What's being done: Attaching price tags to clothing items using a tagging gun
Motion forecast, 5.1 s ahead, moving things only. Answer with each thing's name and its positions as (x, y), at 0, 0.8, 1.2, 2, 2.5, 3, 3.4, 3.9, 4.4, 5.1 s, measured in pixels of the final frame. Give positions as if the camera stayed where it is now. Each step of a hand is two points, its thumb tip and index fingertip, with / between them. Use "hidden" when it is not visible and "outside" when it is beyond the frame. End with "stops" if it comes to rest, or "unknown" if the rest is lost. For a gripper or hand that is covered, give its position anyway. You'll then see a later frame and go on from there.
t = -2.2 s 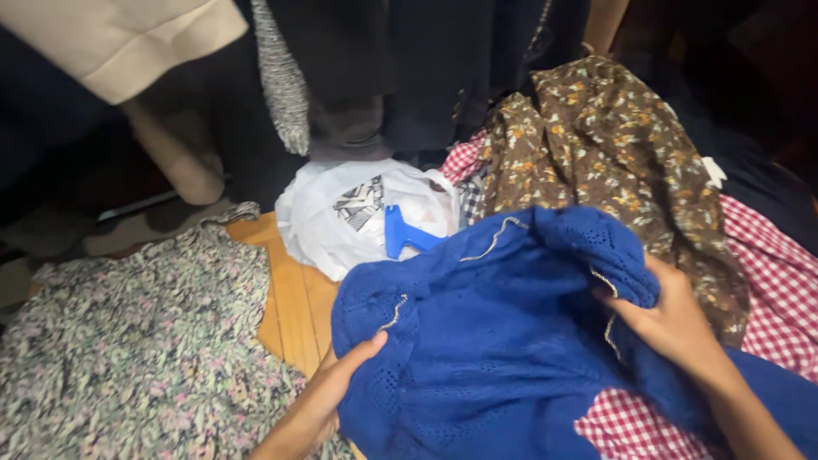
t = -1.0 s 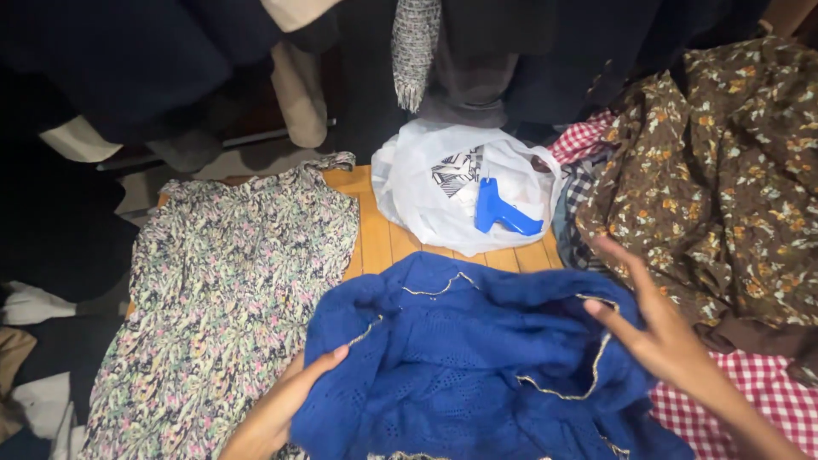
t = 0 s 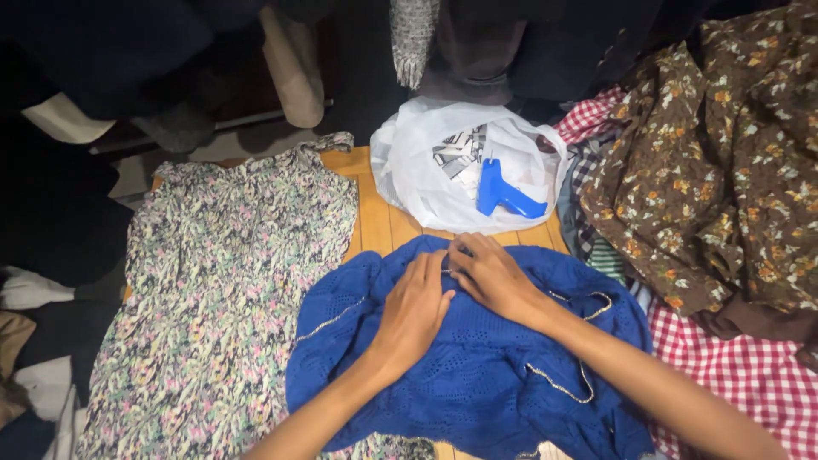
blue knit cardigan: (470, 358) (469, 335) (467, 333) (468, 338) (470, 338) (467, 338) (466, 340) (466, 338) (464, 338) (457, 340)
left hand: (453, 294)/(448, 254) (431, 268)/(417, 277) (407, 271)/(382, 270) (458, 265)/(452, 255) (455, 261)/(450, 260) (435, 242)/(429, 248) (436, 243)/(431, 246) (436, 244)/(436, 227) (446, 267)/(454, 259) (426, 255)/(433, 250)
right hand: (457, 278)/(453, 266) (511, 228)/(509, 234) (507, 232)/(503, 238) (473, 250)/(461, 247) (463, 262)/(460, 245) (460, 263)/(453, 246) (458, 270)/(455, 254) (449, 280)/(447, 274) (457, 267)/(455, 265) (480, 171)/(482, 161)

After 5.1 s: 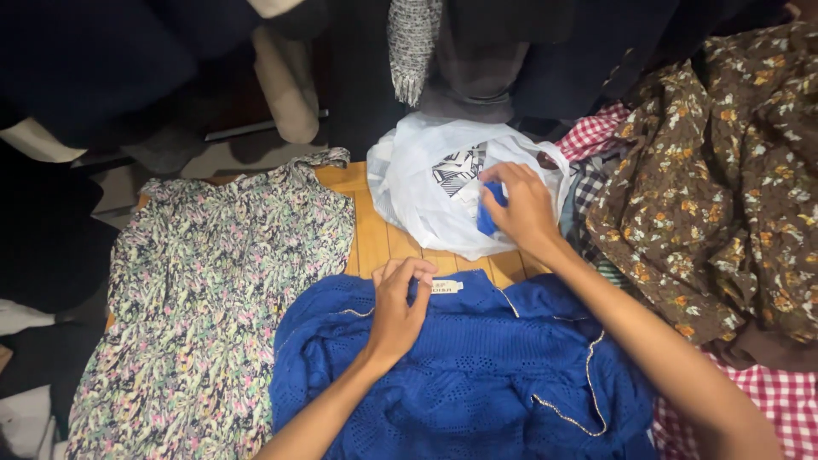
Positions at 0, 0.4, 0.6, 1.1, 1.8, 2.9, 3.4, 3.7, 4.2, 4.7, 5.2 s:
blue tagging gun: (489, 208) (489, 208) (489, 208) (489, 208) (489, 208) (504, 212) (516, 202) (533, 201) (543, 277) (518, 303) (517, 306)
black-and-white striped price tag: hidden hidden hidden (452, 174) (479, 261) (453, 294) (453, 295) (454, 292) (456, 293) (455, 296) (466, 303)
left hand: (428, 280)/(435, 275) (425, 281)/(428, 272) (423, 281)/(426, 273) (429, 283)/(429, 272) (448, 284)/(449, 289) (454, 288)/(446, 296) (454, 288)/(446, 296) (455, 290)/(446, 297) (455, 291)/(445, 299) (453, 291)/(448, 286) (465, 299)/(462, 294)
right hand: (482, 190)/(485, 181) (444, 169)/(453, 158) (444, 165)/(447, 143) (456, 184)/(462, 174) (505, 255)/(487, 239) (512, 234)/(513, 190) (524, 220)/(530, 171) (530, 227)/(552, 168) (542, 278)/(540, 278) (505, 312)/(485, 307) (502, 313)/(480, 299)

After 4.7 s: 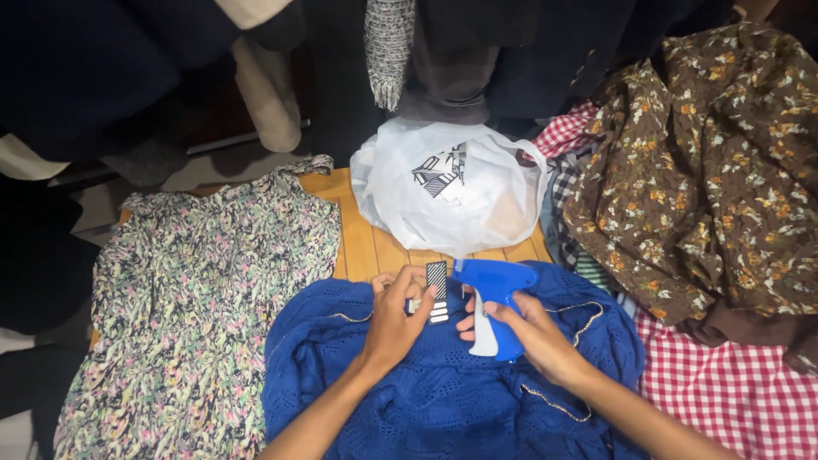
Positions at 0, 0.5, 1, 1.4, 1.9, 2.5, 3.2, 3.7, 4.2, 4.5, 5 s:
blue tagging gun: (496, 295) (496, 297) (503, 296) (521, 284) (521, 291) (510, 298) (500, 306) (502, 309) (502, 311) stops
black-and-white striped price tag: (437, 293) (447, 299) (455, 287) (477, 267) (472, 282) (461, 302) (453, 326) (461, 337) stops
left hand: (435, 288)/(430, 283) (447, 295)/(443, 290) (454, 302)/(449, 288) (442, 314)/(430, 301) (442, 323)/(455, 301) (430, 285)/(443, 270) (443, 299)/(451, 287) (454, 310)/(460, 299) stops
right hand: (486, 305)/(467, 302) (483, 306)/(461, 294) (492, 309)/(464, 309) (508, 295)/(476, 294) (506, 310)/(478, 316) (498, 320)/(472, 332) (488, 326)/(467, 319) (485, 321)/(481, 342) (485, 324)/(492, 352) (484, 323)/(480, 343) (487, 328)/(487, 348)

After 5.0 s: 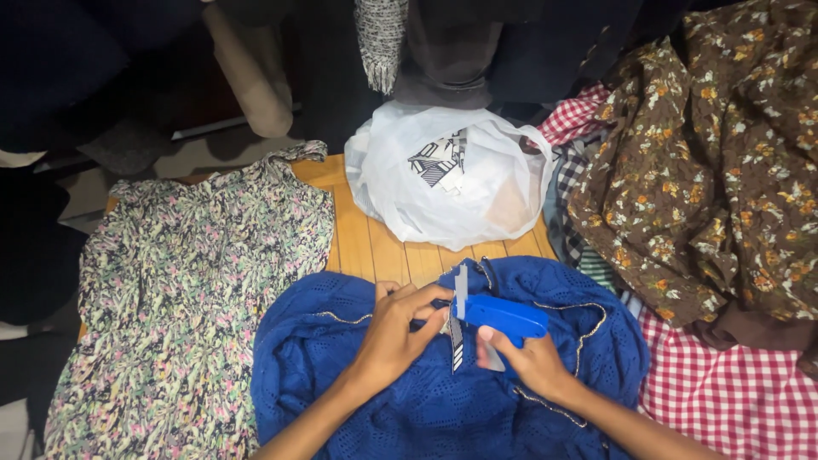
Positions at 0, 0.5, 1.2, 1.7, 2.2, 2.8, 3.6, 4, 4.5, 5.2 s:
blue tagging gun: (501, 318) (494, 312) (486, 320) (483, 325) (478, 325) (488, 317) (490, 317) (493, 318) (491, 323) (500, 313)
black-and-white striped price tag: (456, 341) (445, 332) (438, 347) (437, 350) (437, 353) (440, 334) (443, 341) (446, 341) (445, 343) (440, 309)
left hand: (449, 311)/(457, 301) (417, 294)/(433, 278) (449, 294)/(447, 263) (451, 295)/(445, 259) (451, 303)/(452, 274) (429, 298)/(434, 299) (443, 318)/(441, 300) (448, 320)/(445, 304) (442, 320)/(442, 312) (446, 309)/(445, 296)
right hand: (484, 327)/(484, 348) (479, 322)/(467, 328) (470, 333)/(465, 343) (467, 342)/(461, 338) (464, 341)/(467, 357) (474, 325)/(466, 344) (473, 326)/(464, 336) (473, 327)/(471, 342) (473, 336)/(491, 357) (489, 321)/(471, 330)

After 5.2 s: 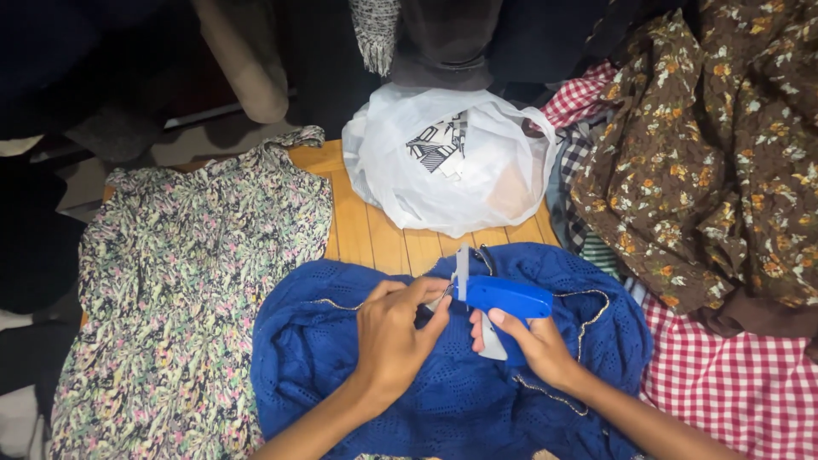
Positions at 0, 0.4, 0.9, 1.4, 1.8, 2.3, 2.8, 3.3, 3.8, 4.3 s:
blue tagging gun: (502, 304) (500, 306) (498, 310) (501, 312) (492, 310) (481, 308) (494, 312) (518, 269) (510, 275) (573, 158)
black-and-white striped price tag: (441, 300) (440, 302) (437, 308) (442, 341) (429, 326) (424, 319) (413, 295) (411, 295) (410, 298) (404, 302)
left hand: (447, 300)/(446, 287) (449, 298)/(447, 286) (450, 301)/(448, 292) (451, 309)/(451, 296) (440, 295)/(441, 289) (433, 286)/(429, 288) (413, 273)/(410, 272) stops
right hand: (491, 312)/(473, 321) (504, 299)/(471, 322) (496, 307)/(477, 329) (490, 320)/(489, 342) (482, 321)/(465, 317) (476, 319)/(466, 326) (482, 327)/(471, 322) (502, 293)/(514, 274) (507, 288)/(506, 275) (542, 171)/(547, 159)

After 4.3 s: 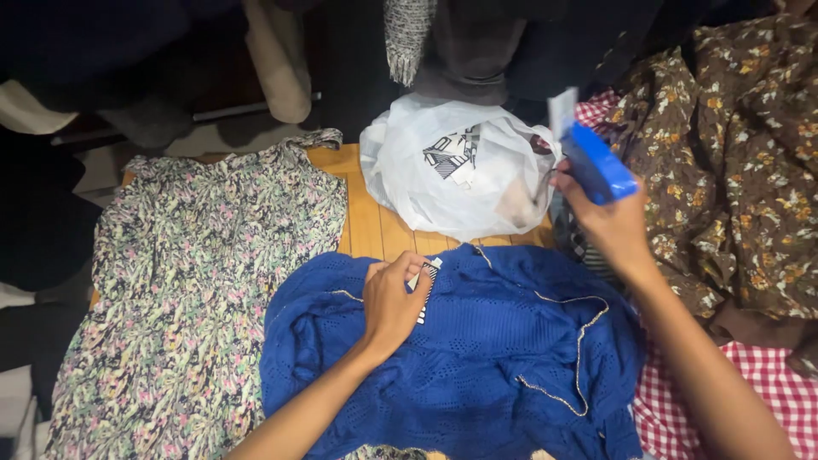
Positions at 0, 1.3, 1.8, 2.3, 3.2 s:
blue knit cardigan: (452, 353) (452, 352) (454, 353) (462, 350) (477, 338)
blue tagging gun: (594, 164) (511, 193) stops
left hand: (425, 273)/(424, 270) (422, 274)/(425, 270) (387, 270)/(399, 262) (349, 301)/(352, 265) (411, 292)/(435, 272)
right hand: (557, 179)/(563, 169) (519, 214)/(523, 181) (525, 291)/(500, 240) (552, 243)/(553, 239) (548, 223)/(555, 216)

